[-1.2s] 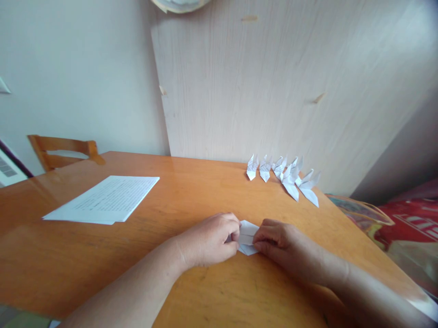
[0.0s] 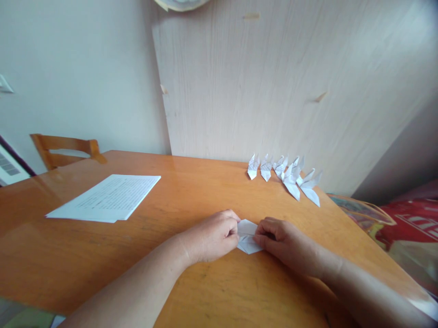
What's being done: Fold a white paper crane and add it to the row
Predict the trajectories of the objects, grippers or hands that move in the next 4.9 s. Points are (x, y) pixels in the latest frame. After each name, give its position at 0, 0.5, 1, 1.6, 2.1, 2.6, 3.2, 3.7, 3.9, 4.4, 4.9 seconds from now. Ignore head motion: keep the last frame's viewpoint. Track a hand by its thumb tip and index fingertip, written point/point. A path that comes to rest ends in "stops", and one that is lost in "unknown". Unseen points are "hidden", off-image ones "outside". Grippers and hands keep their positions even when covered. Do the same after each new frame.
left hand: (236, 236)/(233, 244) (236, 238)/(236, 242) (236, 248)/(240, 246) (241, 237)/(236, 244) (239, 238)/(237, 242) (240, 238)/(239, 239) (238, 236)/(240, 239) (236, 239)/(246, 239) (236, 239)/(249, 241) stops
right hand: (258, 238)/(260, 245) (257, 245)/(254, 245) (255, 244)/(254, 252) (256, 238)/(258, 246) (255, 238)/(259, 244) (255, 239)/(258, 242) (257, 237)/(259, 242) (256, 239)/(260, 242) (255, 239)/(262, 243) (266, 243)/(277, 243) (266, 235)/(270, 240)

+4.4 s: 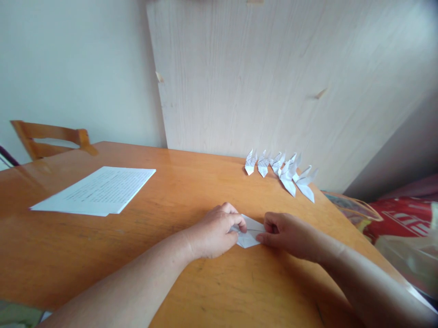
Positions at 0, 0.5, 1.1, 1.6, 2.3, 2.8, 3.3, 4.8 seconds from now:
partly folded white paper crane: (249, 232) (250, 233) (245, 229) (238, 232) (237, 231) (236, 231) (236, 230) (238, 234)
left hand: (233, 233)/(246, 235) (233, 234)/(246, 235) (237, 234)/(246, 235) (223, 232)/(239, 227) (219, 235)/(237, 224) (223, 235)/(237, 224) (228, 236)/(238, 223) (226, 236)/(240, 229)
right hand: (261, 238)/(273, 237) (262, 230)/(265, 234) (251, 251)/(243, 256) (247, 236)/(248, 242) (245, 239)/(247, 238) (240, 238)/(246, 239) (235, 237)/(243, 241) (245, 241)/(247, 231)

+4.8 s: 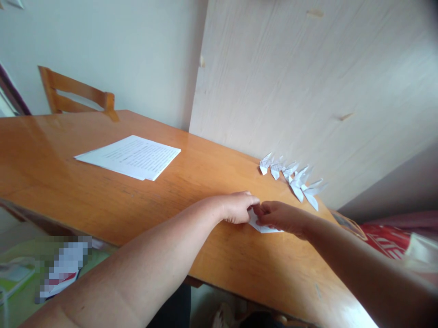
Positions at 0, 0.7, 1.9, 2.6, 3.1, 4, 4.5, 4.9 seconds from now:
partly folded white paper crane: (255, 220) (262, 220) (264, 220) (262, 216) (257, 224) (256, 225) (261, 224) (262, 223)
left hand: (244, 219)/(257, 216) (244, 220)/(260, 223) (248, 221)/(258, 223) (247, 215)/(255, 219) (248, 212)/(255, 210) (254, 216)/(269, 209) (251, 221)/(258, 224) (251, 221)/(258, 227)
right hand: (261, 227)/(263, 219) (270, 228)/(273, 226) (289, 229)/(287, 227) (271, 209)/(263, 203) (271, 213)/(265, 213) (273, 218)/(263, 213) (273, 218)/(266, 219) (277, 232)/(267, 225)

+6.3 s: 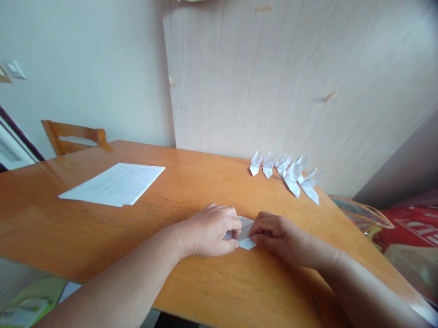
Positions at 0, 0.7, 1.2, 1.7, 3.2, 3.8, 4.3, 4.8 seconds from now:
left hand: (236, 245)/(236, 244) (235, 243)/(234, 244) (233, 238)/(231, 243) (237, 232)/(233, 239) (236, 233)/(244, 237) stops
right hand: (258, 238)/(254, 245) (256, 239)/(251, 245) (251, 233)/(253, 237) (251, 233)/(254, 237) (248, 231)/(257, 232) (263, 236)/(266, 233) (271, 234)/(272, 234) (266, 226)/(266, 225)

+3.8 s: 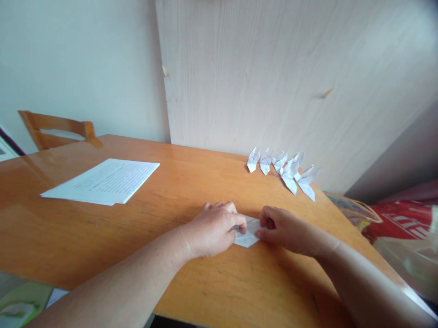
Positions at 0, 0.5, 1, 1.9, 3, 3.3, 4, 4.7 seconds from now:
partly folded white paper crane: (249, 231) (251, 230) (251, 231) (239, 233) (235, 232) (235, 232) (234, 233) (238, 232)
left hand: (235, 231)/(245, 236) (233, 231)/(244, 235) (235, 231)/(243, 235) (227, 236)/(242, 235) (226, 241)/(240, 227) (227, 241)/(240, 227) (227, 240)/(240, 227) (233, 240)/(241, 228)
right hand: (261, 233)/(264, 230) (270, 232)/(271, 231) (265, 223)/(265, 223) (250, 237)/(249, 232) (239, 239)/(243, 233) (238, 238)/(245, 231) (238, 237)/(246, 231) (244, 239)/(247, 233)

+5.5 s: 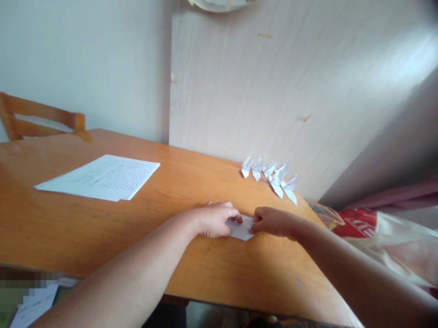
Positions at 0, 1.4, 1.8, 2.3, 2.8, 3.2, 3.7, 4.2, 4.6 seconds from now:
partly folded white paper crane: (243, 228) (239, 226) (239, 227) (241, 230) (242, 220) (243, 209) (243, 219) stops
left hand: (230, 234)/(242, 225) (227, 214)/(232, 211) (224, 223)/(226, 219) (227, 224)/(228, 218) (237, 211)/(232, 211) (236, 207)/(236, 209) (231, 222)/(236, 216) (232, 228)/(235, 225) (233, 229)/(234, 227)
right hand: (253, 233)/(257, 227) (258, 215)/(257, 213) (258, 223)/(256, 222) (259, 227)/(257, 225) (258, 214)/(257, 212) (254, 213)/(247, 213) (252, 228)/(246, 218) (251, 232)/(248, 229) (250, 231)/(248, 232)

